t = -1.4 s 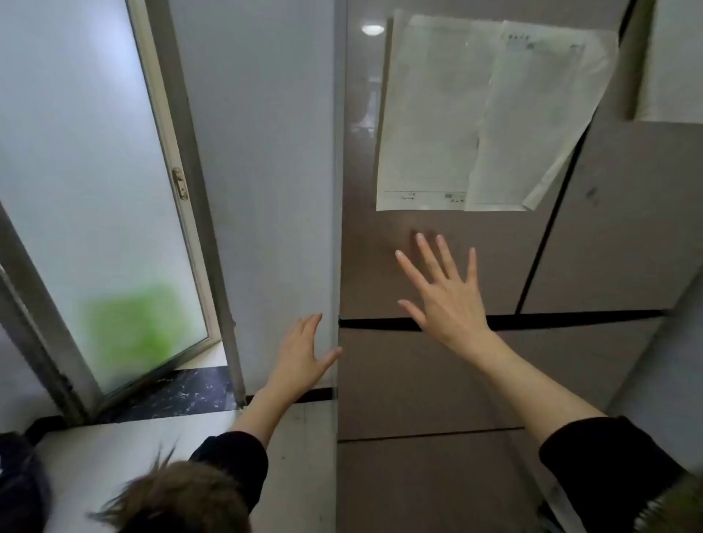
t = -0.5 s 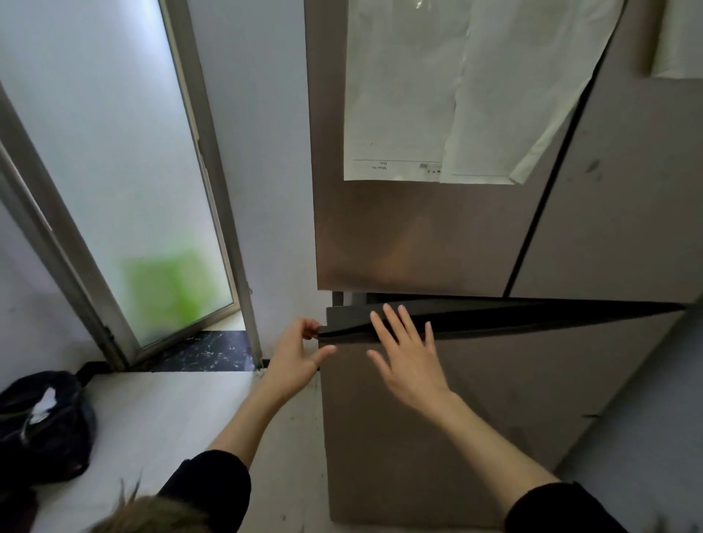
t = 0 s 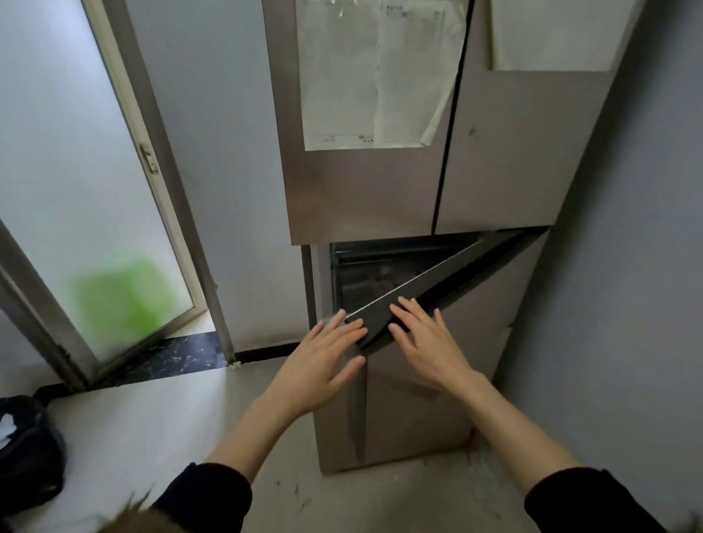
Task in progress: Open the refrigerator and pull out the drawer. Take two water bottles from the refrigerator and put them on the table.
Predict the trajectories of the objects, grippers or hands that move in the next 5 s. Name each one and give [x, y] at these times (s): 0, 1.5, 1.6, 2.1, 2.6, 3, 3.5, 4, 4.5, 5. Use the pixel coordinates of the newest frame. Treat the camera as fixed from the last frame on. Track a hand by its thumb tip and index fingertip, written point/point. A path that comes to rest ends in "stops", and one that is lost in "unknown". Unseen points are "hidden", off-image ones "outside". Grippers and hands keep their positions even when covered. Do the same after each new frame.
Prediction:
brown refrigerator door: [456, 330] [596, 351] stops
clear plastic drawer: hidden [406, 284] [406, 284] [406, 284] [402, 289] [406, 290] [414, 304] [424, 318] [427, 328] [424, 333]
left hand: [367, 357]/[371, 322] [444, 376]/[434, 332] [420, 357]/[409, 318] [351, 290]/[357, 293] [339, 278]/[352, 269] [338, 283]/[352, 278] [349, 297]/[356, 307] [356, 335]/[370, 342] [371, 347]/[379, 352] [428, 308]/[429, 311]
right hand: [390, 323]/[390, 300] [506, 361]/[503, 319] [479, 344]/[476, 308] [467, 284]/[451, 293] [470, 264]/[448, 262] [468, 264]/[452, 264] [482, 279]/[468, 290] [508, 311]/[500, 316] [519, 326]/[507, 330] [493, 297]/[486, 305]

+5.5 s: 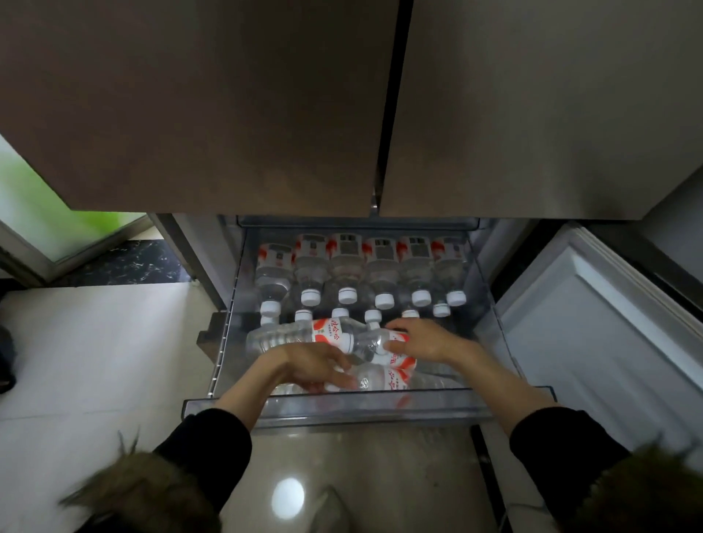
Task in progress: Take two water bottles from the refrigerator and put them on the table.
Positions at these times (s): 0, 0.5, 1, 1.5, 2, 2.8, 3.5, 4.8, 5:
water bottle with red label: [401, 378] [395, 369] [370, 344] [374, 340] [380, 331] hidden hidden hidden hidden
water bottle with red label: [401, 345] [421, 347] [422, 332] [419, 333] [446, 320] hidden hidden hidden hidden
left hand: [363, 380]/[353, 368] [361, 347]/[356, 338] [363, 308]/[359, 297] [377, 309]/[368, 299] [376, 285]/[346, 258] unknown
right hand: [384, 344]/[383, 327] [388, 346]/[388, 333] [408, 330]/[421, 298] [406, 343]/[421, 299] [432, 320]/[456, 263] unknown

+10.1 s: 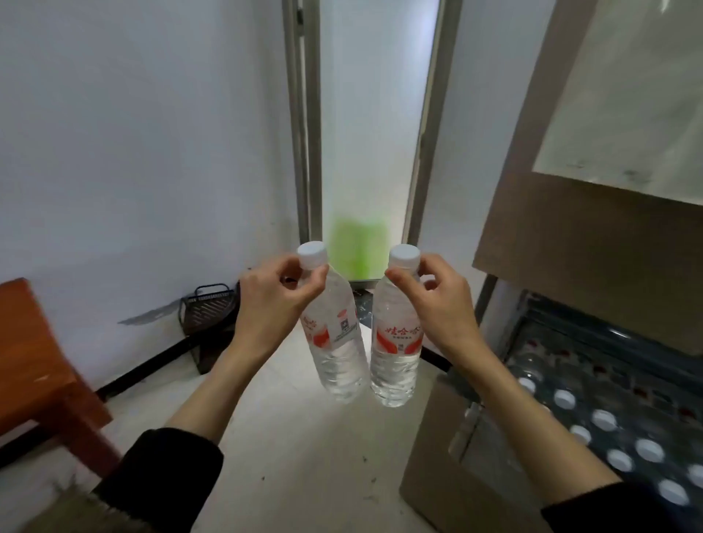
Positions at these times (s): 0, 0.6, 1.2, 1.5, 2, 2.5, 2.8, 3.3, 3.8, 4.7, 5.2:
water bottle with red label: [332, 326] outside outside outside outside outside stops
water bottle with red label: [398, 330] [16, 357] outside outside outside outside stops
left hand: [328, 266]/[315, 269] outside outside outside outside outside outside [112, 309]/[158, 261] [383, 387]/[419, 344] [524, 383]/[520, 379] [537, 379]/[512, 364]
right hand: [384, 265]/[393, 267] outside outside outside outside outside outside [163, 328]/[202, 265] [425, 419]/[492, 376] [554, 388]/[551, 394] [553, 385]/[555, 391]

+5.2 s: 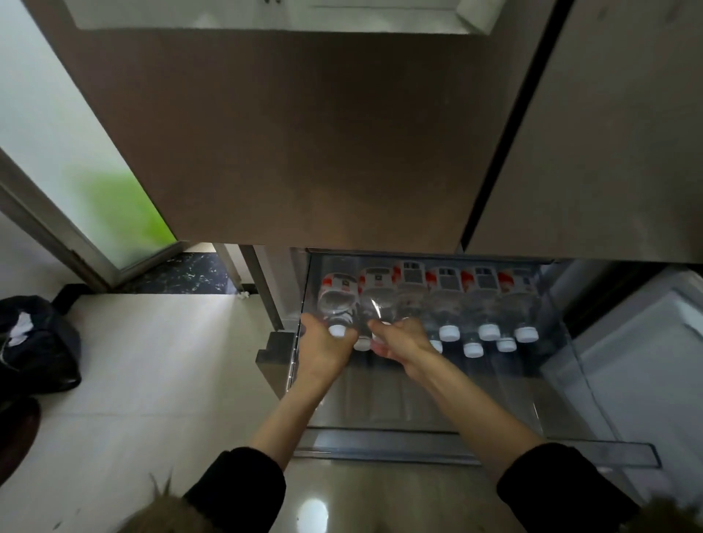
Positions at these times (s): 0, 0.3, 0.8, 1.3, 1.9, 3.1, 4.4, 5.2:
water bottle with red label: [337, 301] [318, 305] [334, 355] [324, 357] [187, 417] hidden hidden hidden
water bottle with red label: [378, 298] [389, 297] [386, 364] [383, 357] [321, 391] hidden hidden hidden
left hand: [351, 329]/[323, 321] [314, 286]/[292, 274] [348, 317]/[335, 296] [335, 333]/[321, 306] [162, 274]/[163, 280] unknown
right hand: [370, 322]/[374, 328] [402, 300]/[421, 308] [382, 322]/[398, 309] [383, 332]/[391, 305] [286, 277]/[296, 256] unknown

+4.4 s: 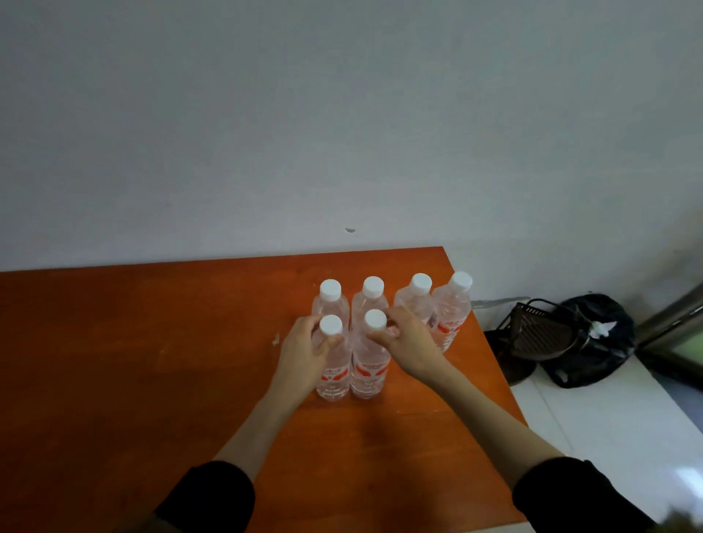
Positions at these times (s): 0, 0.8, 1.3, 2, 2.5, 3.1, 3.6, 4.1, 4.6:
water bottle with red label: [333, 360] [318, 344] stops
water bottle with red label: [370, 356] [356, 338] stops
left hand: [341, 330]/[329, 313] outside unknown
right hand: [365, 327]/[370, 313] outside unknown

